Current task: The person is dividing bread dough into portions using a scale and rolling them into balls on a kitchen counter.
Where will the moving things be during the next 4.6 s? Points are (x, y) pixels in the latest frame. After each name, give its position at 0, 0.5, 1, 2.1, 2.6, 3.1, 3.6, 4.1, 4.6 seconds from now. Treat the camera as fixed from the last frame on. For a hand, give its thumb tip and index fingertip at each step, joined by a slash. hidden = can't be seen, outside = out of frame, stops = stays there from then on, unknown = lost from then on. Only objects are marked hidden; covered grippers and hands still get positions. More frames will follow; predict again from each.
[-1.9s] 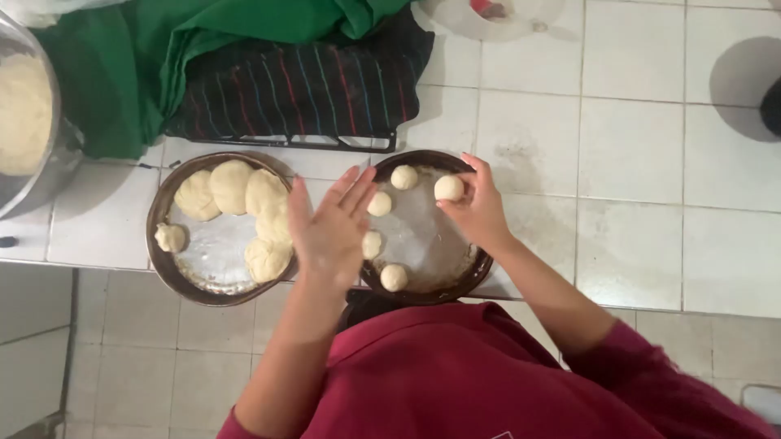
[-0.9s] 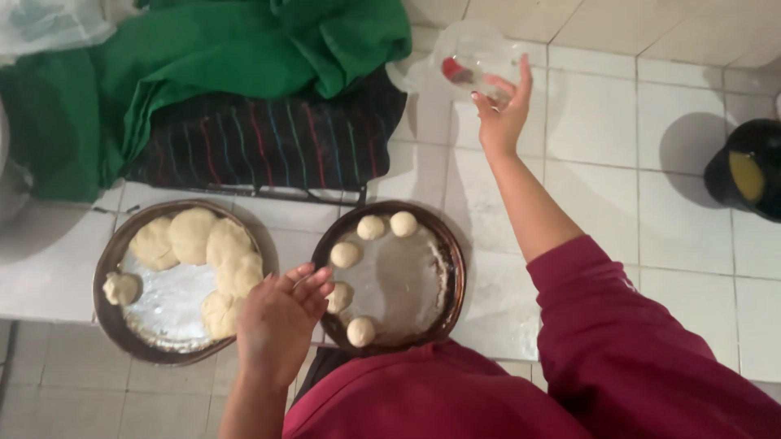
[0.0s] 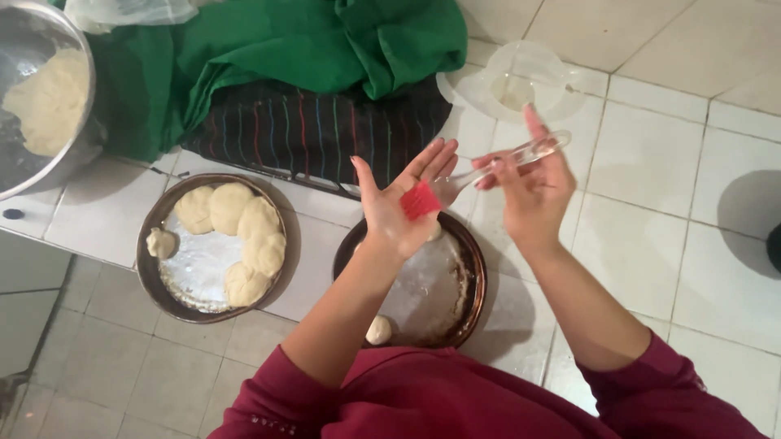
pastry brush with red bristles and clear handle: (482, 173) (462, 192) (542, 86) hidden hidden hidden hidden hidden hidden
large lump of bread dough: (49, 101) (49, 101) (49, 101) (49, 101) (49, 101) (49, 101) (51, 83) (49, 94) (41, 88)
left hand: (348, 156)/(440, 139) (346, 167)/(435, 151) (326, 183)/(414, 167) outside outside outside outside outside outside
right hand: (499, 158)/(523, 112) (489, 182)/(515, 144) (564, 77)/(591, 59) outside outside outside outside (4, 87)/(0, 79) outside

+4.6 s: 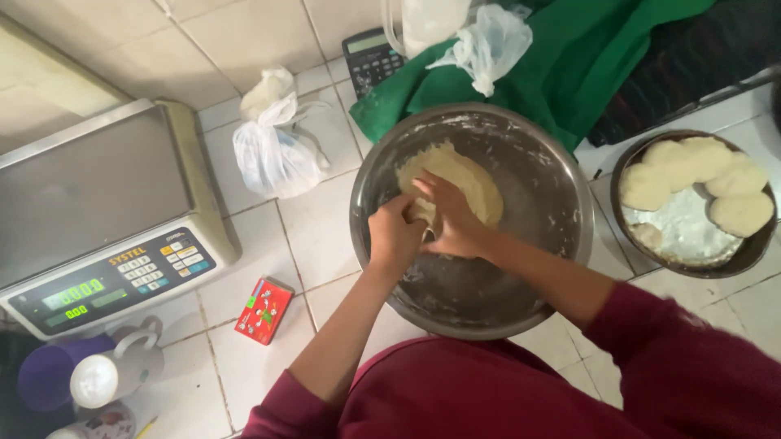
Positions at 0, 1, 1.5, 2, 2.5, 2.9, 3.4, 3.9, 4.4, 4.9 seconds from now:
small dough portion: (421, 212) (374, 235) (216, 291) (107, 202) (44, 214) (73, 202) (233, 281) (304, 303) (356, 338) (430, 295)
left hand: (417, 218)/(417, 203) (353, 266)/(336, 213) (167, 282)/(208, 254) (71, 175)/(64, 167) outside (99, 202)/(63, 176) (212, 274)/(202, 249) (284, 313)/(299, 296) (338, 352)/(337, 317) (403, 317)/(408, 308)
right hand: (419, 242)/(416, 185) (381, 243)/(371, 214) (229, 378)/(180, 309) (309, 293)/(298, 252) (339, 262)/(336, 243) (359, 256)/(358, 241) (263, 294)/(257, 252) (285, 351)/(282, 327) (358, 359)/(360, 325) (445, 285)/(448, 274)

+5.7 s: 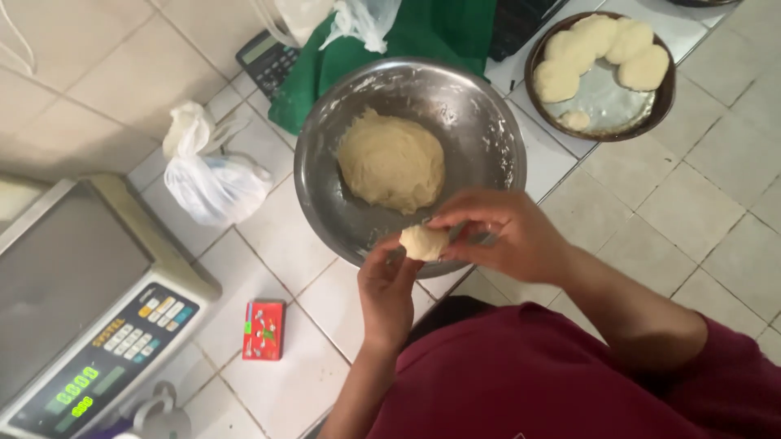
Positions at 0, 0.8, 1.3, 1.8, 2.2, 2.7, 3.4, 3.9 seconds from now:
small dough portion: (423, 241) outside outside hidden hidden hidden hidden hidden
large lump of bread dough: (390, 161) (390, 161) (390, 161) (390, 161) (378, 157) (399, 179) (392, 190) (401, 174)
large steel mixing bowl: (410, 167) (410, 167) (410, 167) (404, 163) (403, 168) (427, 175) (417, 182) (417, 182)
left hand: (415, 251)/(413, 234) (333, 212)/(346, 205) unknown
right hand: (449, 252)/(431, 217) outside outside unknown

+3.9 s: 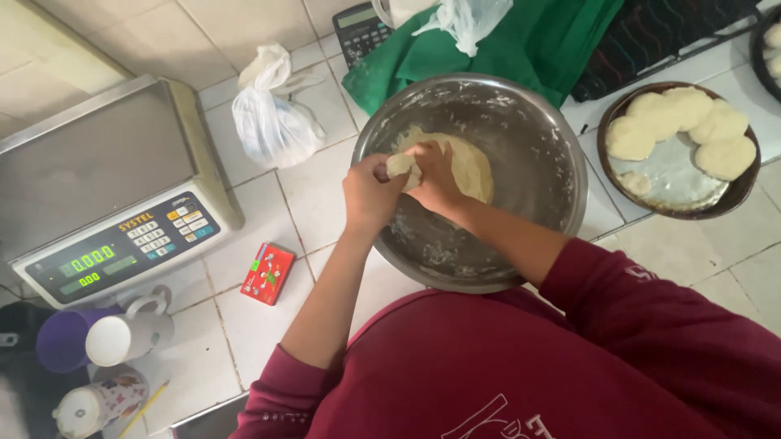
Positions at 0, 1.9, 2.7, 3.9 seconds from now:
small dough portion: (404, 169) (125, 164) (321, 208) (196, 188)
large lump of bread dough: (454, 171) (430, 174) stops
left hand: (405, 174)/(397, 164) (146, 172)/(107, 172) (328, 231)/(312, 181) (181, 179)/(171, 165)
right hand: (394, 181)/(399, 163) (539, 169)/(537, 170) (339, 218)/(326, 195) (517, 141)/(522, 124)

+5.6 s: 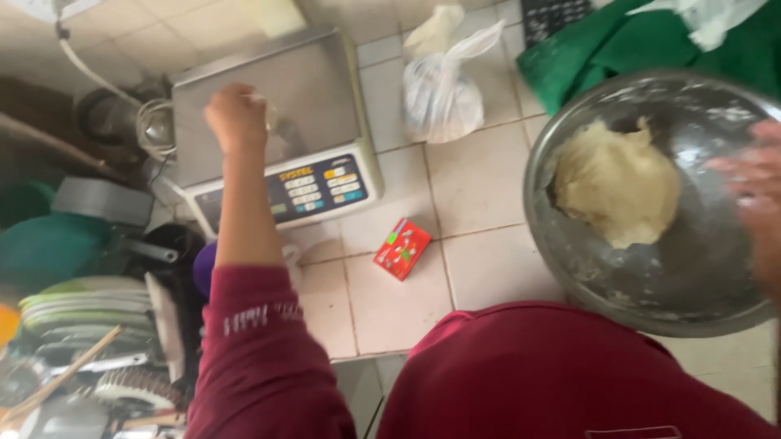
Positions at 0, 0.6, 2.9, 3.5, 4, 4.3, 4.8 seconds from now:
small dough portion: (266, 115) (555, 192) outside hidden hidden hidden hidden
large lump of bread dough: (616, 184) (616, 184) (616, 184) (594, 188) (588, 187) (595, 198) (592, 194)
large steel mixing bowl: (661, 202) (661, 202) (661, 202) (661, 202) (636, 203) (642, 203) (645, 195)
left hand: (256, 100)/(250, 92) (476, 121)/(544, 154) unknown
right hand: (776, 191)/(736, 171) (561, 239)/(554, 162) outside (539, 185)/(596, 117) (554, 170)/(559, 157) (595, 190)/(589, 165) (556, 158)/(549, 151)

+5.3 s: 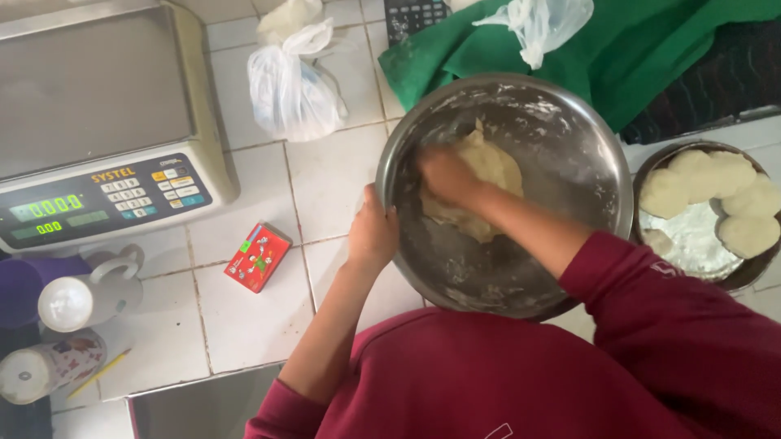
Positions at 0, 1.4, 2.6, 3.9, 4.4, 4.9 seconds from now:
small dough portion: hidden hidden hidden (436, 175) (427, 180) (124, 56)
large lump of bread dough: (472, 185) (471, 197) (483, 199) (478, 174) (480, 175) (449, 189)
left hand: (392, 209)/(374, 188) (393, 211)/(371, 198) (480, 206)/(476, 198) (442, 184)/(427, 162) (426, 183)/(422, 170) (108, 75)/(55, 49)
right hand: (430, 172)/(423, 168) (483, 201)/(491, 184) (526, 233)/(533, 201) (420, 186)/(416, 174) (465, 215)/(483, 165) (552, 193)/(567, 184)

